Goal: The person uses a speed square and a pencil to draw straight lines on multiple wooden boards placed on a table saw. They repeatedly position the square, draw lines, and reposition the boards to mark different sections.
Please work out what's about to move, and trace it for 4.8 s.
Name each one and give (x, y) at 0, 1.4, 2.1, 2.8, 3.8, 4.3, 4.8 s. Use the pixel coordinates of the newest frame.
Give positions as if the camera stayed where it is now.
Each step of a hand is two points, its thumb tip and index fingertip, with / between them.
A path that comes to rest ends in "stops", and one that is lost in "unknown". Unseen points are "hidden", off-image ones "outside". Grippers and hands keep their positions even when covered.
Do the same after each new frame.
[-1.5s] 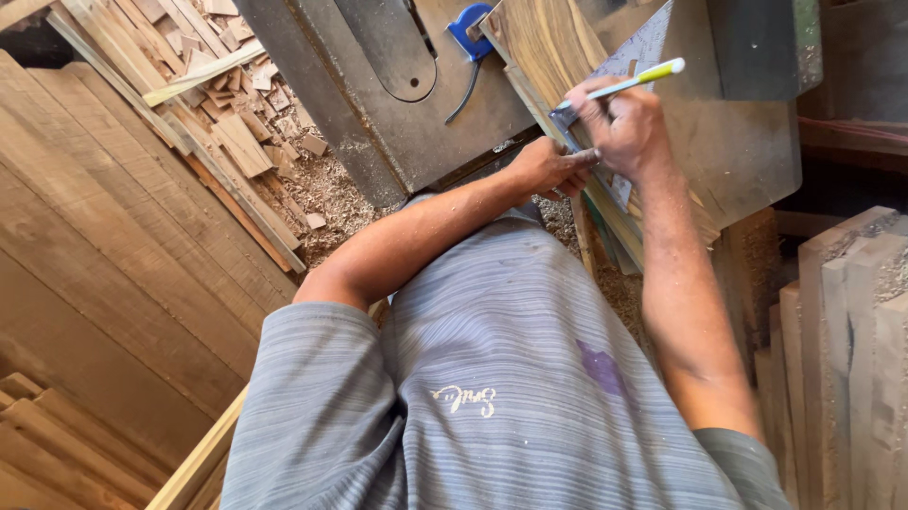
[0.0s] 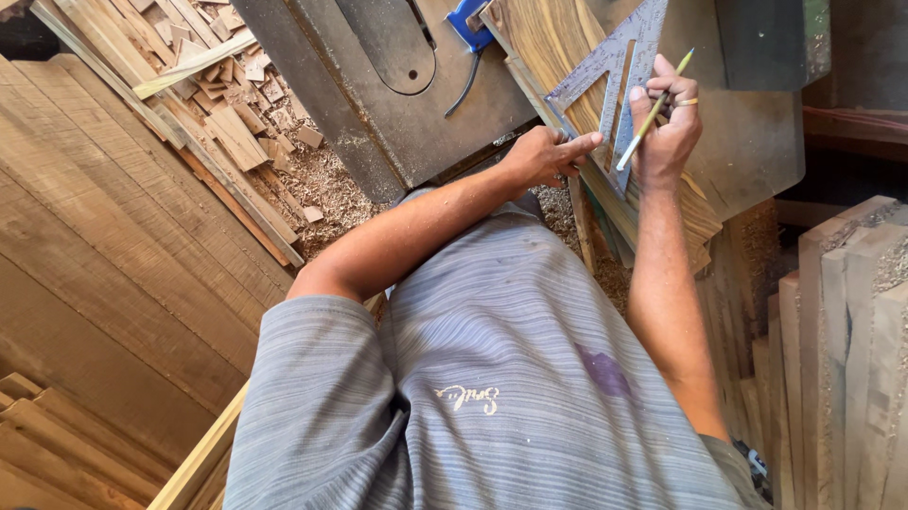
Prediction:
metal speed square: (616, 93) (623, 87) (612, 93) (604, 93) (588, 71) (582, 70) (580, 77)
yellow-green pencil with white end: (655, 109) (613, 67) (641, 43) (655, 30) (619, 111) (615, 110) (602, 37)
left hand: (597, 140)/(579, 162) (595, 144)/(571, 173) (593, 147)/(568, 174) (586, 147)/(566, 172) (571, 114)/(560, 144) (567, 111)/(557, 142) (567, 119)/(557, 149)
right hand: (638, 89)/(654, 87) (570, 80)/(580, 80) (584, 66)/(588, 72) (611, 34)/(612, 41) (612, 88)/(621, 84) (609, 87)/(617, 84) (557, 51)/(554, 56)

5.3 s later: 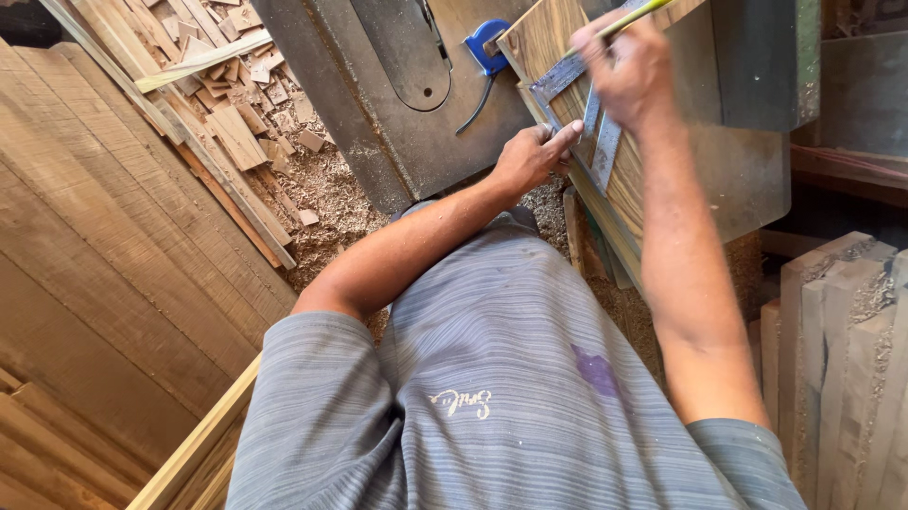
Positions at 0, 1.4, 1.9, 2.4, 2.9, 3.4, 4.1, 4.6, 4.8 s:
metal speed square: (592, 88) outside outside outside (699, 84) (667, 204) (667, 188) stops
yellow-green pencil with white end: (624, 21) (807, 143) (588, 42) (854, 175) (711, 351) (663, 300) (667, 286) (664, 282) (659, 279)
dark-grained wooden board: (614, 130) (614, 130) (612, 97) (853, 72) (675, 223) (633, 189) (626, 167) (622, 164) (618, 161)
left hand: (578, 127)/(567, 155) (434, 3)/(451, 26) outside outside/(375, 37) (659, 172)/(666, 140) (629, 241)/(637, 229) (617, 201)/(622, 185) stops
right hand: (582, 32)/(586, 39) (747, 64)/(741, 72) (540, 63)/(591, 26) (816, 119)/outside (764, 328)/(746, 309) (684, 272)/(679, 270) (681, 260)/(678, 253) (681, 255)/(678, 249) (676, 251)/(675, 248)

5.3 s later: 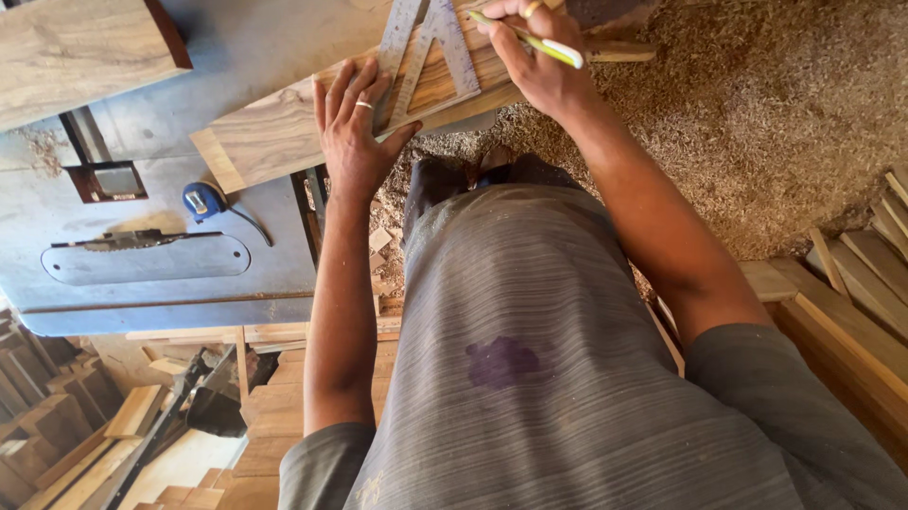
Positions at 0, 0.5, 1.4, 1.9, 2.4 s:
metal speed square: (424, 60) (422, 57) (437, 49) (466, 37) (469, 33)
yellow-green pencil with white end: (528, 38) (537, 106) (606, 64) (596, 46) hidden
left hand: (417, 128)/(385, 76) (416, 125)/(385, 76) (428, 118)/(404, 107) (455, 107)/(431, 104) (455, 105)/(430, 102)
right hand: (503, 18)/(496, 20) (495, 76)/(507, 95) (570, 41)/(567, 48) (572, 25)/(564, 26) unknown

